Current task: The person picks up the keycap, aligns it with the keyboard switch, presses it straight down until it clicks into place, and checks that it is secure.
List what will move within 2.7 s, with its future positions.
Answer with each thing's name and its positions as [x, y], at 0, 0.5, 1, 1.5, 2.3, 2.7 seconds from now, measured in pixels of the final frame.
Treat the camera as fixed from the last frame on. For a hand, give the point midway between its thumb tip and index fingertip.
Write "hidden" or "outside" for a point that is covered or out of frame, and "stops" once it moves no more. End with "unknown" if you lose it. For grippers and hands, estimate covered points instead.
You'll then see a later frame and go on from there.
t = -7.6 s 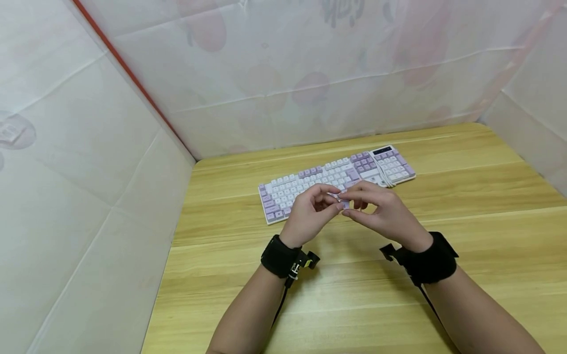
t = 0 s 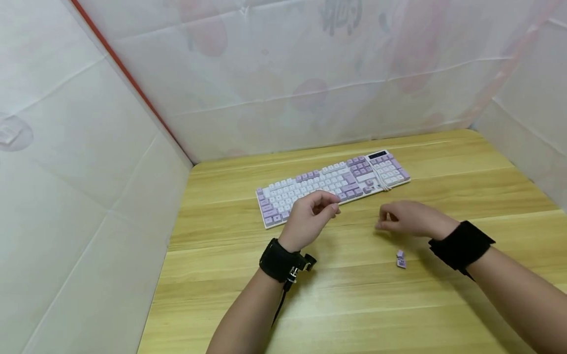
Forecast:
small purple keycap: [400, 255] [384, 240] [366, 224] [350, 212] [344, 210] [365, 189]
right hand: [385, 227] [393, 253] [369, 228] [347, 215] [350, 216] [371, 191]

